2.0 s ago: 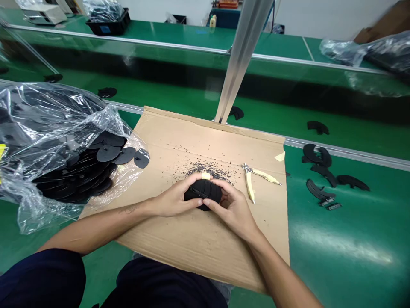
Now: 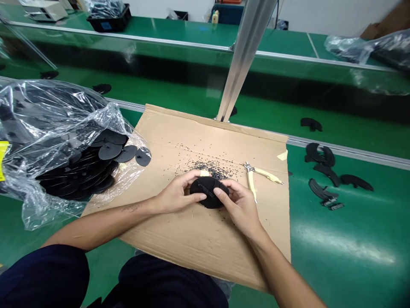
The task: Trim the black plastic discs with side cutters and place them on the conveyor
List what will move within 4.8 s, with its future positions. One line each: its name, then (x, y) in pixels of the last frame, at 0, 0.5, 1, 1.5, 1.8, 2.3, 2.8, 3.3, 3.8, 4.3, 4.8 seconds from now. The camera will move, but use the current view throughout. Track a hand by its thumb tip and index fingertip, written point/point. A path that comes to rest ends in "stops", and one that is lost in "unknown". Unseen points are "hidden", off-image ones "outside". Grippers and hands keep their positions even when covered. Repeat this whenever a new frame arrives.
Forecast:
left hand: (207, 196)/(209, 175) (207, 197)/(209, 174) (206, 194)/(207, 174) (207, 192)/(208, 183) (208, 194)/(207, 188) (206, 190)/(206, 184) (202, 180)/(207, 181) (207, 197)/(208, 184) (205, 193)/(208, 183) (205, 196)/(209, 186) (205, 207)/(209, 184)
right hand: (214, 187)/(214, 188) (215, 185)/(212, 189) (214, 187)/(212, 186) (213, 188)/(212, 189) (209, 192)/(208, 194) (211, 191)/(210, 190) (214, 190)/(209, 185) (215, 188)/(210, 186) (210, 190)/(208, 190) (207, 197)/(208, 191) (209, 200)/(208, 190)

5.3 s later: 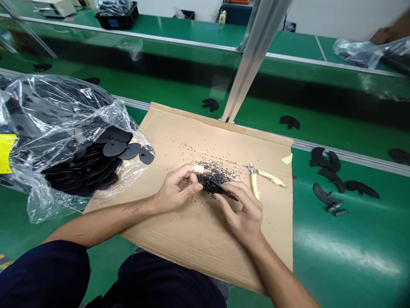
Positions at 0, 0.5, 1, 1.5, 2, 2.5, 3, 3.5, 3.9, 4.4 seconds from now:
yellow-handled side cutters: (259, 178) (259, 178) (259, 178) (259, 178) (259, 178) (259, 178) (259, 178) (259, 178) (257, 176) (225, 192)
stack of black plastic discs: (214, 186) (210, 188) (211, 193) (213, 190) (212, 196) (203, 193) (205, 195) (204, 192) (195, 182) (199, 180)
left hand: (203, 185)/(205, 171) (206, 187)/(207, 181) (202, 190)/(208, 183) (204, 186)/(212, 173) (205, 190)/(218, 181) (210, 201)/(213, 185) (208, 200)/(213, 190) (208, 197)/(214, 186) (207, 187)/(209, 177) (205, 182)/(208, 175)
right hand: (218, 194)/(217, 186) (219, 197)/(209, 185) (227, 184)/(223, 168) (217, 188)/(222, 182) (214, 190)/(214, 184) (213, 197)/(211, 196) (212, 199)/(210, 200) (216, 197)/(214, 187) (252, 183)/(263, 171) (222, 194)/(217, 178)

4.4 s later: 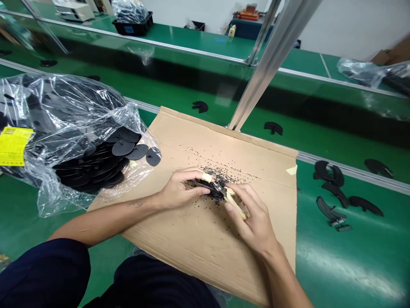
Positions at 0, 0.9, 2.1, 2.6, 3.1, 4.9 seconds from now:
yellow-handled side cutters: (232, 200) (236, 198) (246, 197) (236, 200) (235, 203) (247, 203)
stack of black plastic discs: (205, 187) (204, 190) (211, 186) (212, 192) (211, 196) (187, 104)
left hand: (212, 189)/(214, 182) (212, 198)/(215, 189) (207, 184)/(214, 180) (208, 189)/(213, 184) (208, 192)/(216, 190) (195, 102)/(193, 96)
right hand: (227, 202)/(223, 185) (230, 197)/(228, 188) (235, 196)/(237, 183) (231, 197)/(230, 183) (234, 198)/(230, 189) (237, 199)/(238, 188)

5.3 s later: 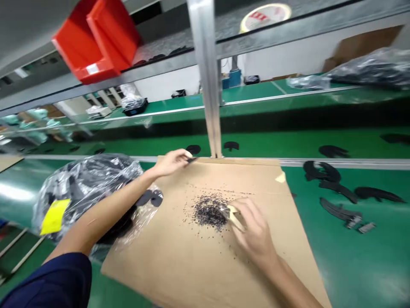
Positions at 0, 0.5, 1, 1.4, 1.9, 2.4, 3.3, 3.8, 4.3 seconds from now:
yellow-handled side cutters: (233, 216) (235, 211) (241, 209) (241, 209) (233, 214) (234, 215) (228, 226) (224, 230) (220, 233)
stack of black plastic discs: (191, 159) (220, 215) (222, 217) (224, 217) (213, 219) (213, 218) (208, 223) (202, 222) (202, 223)
black plastic disc: (156, 198) (157, 198) (179, 194) (206, 208) (211, 219) (210, 219) hidden hidden hidden
left hand: (186, 163)/(189, 159) (160, 198)/(162, 202) (174, 200)/(179, 193) (206, 205)/(205, 201) (207, 216)/(209, 199) (207, 215)/(211, 205) (208, 221)/(211, 215) (206, 227)/(209, 215) (207, 227)/(212, 214)
right hand: (233, 212)/(226, 205) (221, 209)/(223, 209) (223, 207)/(226, 205) (225, 208)/(227, 206) (217, 212)/(222, 211) (216, 213)/(222, 212) (215, 221)/(216, 220) (212, 226)/(211, 225) (215, 227)/(210, 227)

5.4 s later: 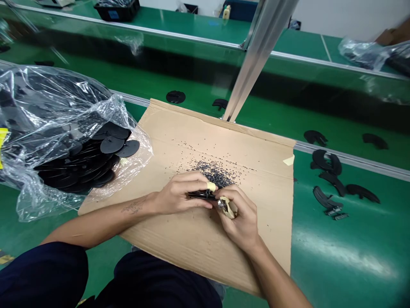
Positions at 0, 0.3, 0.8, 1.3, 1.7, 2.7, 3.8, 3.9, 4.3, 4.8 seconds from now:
stack of black plastic discs: (202, 195) (203, 195) (205, 197) (205, 195) (205, 194) (205, 195) (196, 208) (203, 198) (204, 193) (204, 193)
left hand: (213, 204)/(218, 189) (211, 199)/(218, 188) (211, 200)/(218, 189) (211, 199)/(217, 193) (212, 199)/(217, 194) (213, 206)/(216, 192) (208, 202)/(208, 206) (203, 189)/(214, 196) (212, 202)/(213, 189) (211, 201)/(213, 188)
right hand: (216, 199)/(215, 198) (215, 200)/(213, 196) (214, 202)/(213, 197) (217, 200)/(214, 199) (215, 200)/(214, 199) (217, 199)/(219, 197) (214, 206)/(215, 209) (218, 200)/(221, 202) (218, 198)/(220, 201) (216, 200)/(218, 199)

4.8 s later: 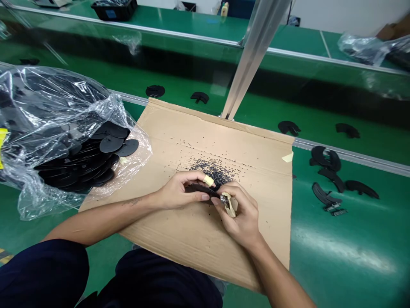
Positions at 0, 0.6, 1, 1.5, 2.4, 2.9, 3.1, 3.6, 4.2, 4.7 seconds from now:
yellow-handled side cutters: (228, 204) (223, 206) (222, 206) (221, 206) (228, 202) (224, 195) (225, 195) (227, 197) (230, 191) (228, 196)
left hand: (210, 198)/(212, 185) (209, 197)/(213, 186) (209, 196)/(212, 185) (210, 197)/(212, 186) (209, 193)/(211, 185) stops
right hand: (215, 197)/(217, 195) (214, 199)/(213, 196) (215, 200)/(213, 197) (214, 199)/(212, 196) (213, 195)/(217, 194) (223, 191)/(217, 186) (224, 191)/(217, 185) (224, 190)/(219, 185) (233, 187)/(223, 184) (215, 190)/(216, 189)

